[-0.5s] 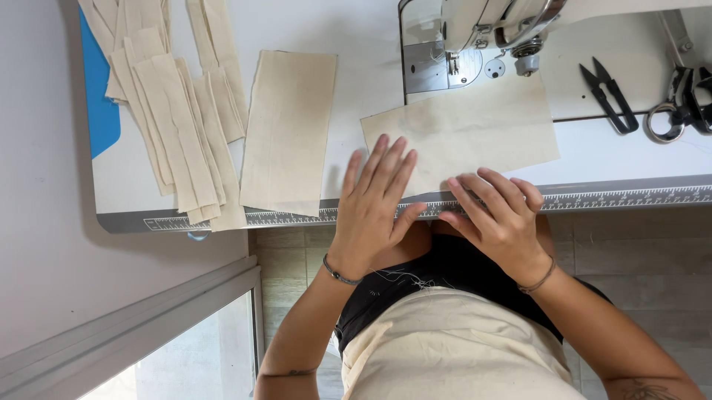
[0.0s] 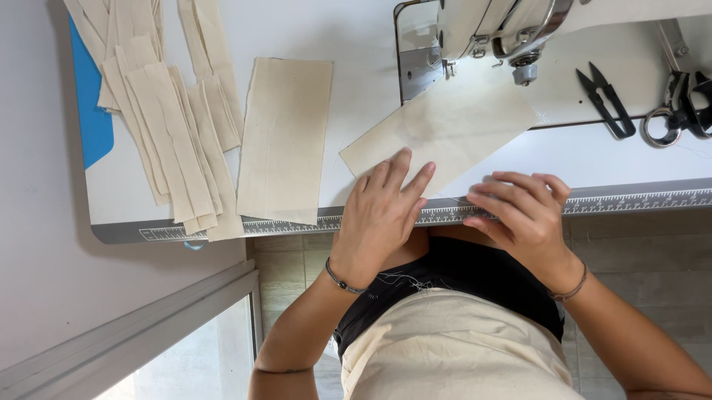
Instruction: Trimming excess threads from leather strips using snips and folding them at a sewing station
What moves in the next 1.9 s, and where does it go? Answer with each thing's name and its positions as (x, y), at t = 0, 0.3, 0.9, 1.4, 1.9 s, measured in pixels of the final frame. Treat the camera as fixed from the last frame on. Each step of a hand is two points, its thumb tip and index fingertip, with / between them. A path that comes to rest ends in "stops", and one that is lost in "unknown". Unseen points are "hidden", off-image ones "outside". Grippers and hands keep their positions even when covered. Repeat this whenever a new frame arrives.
cream rectangular fabric piece: (443, 133) (442, 138) (442, 135) (420, 151) (402, 139)
left hand: (427, 197)/(433, 165) (419, 170)/(439, 162) (422, 172)/(445, 154) (406, 200)/(413, 163) (420, 278)/(427, 243)
right hand: (464, 217)/(466, 198) (445, 195)/(451, 191) (569, 262)/(577, 252) (428, 224)/(427, 208) (417, 220)/(413, 177)

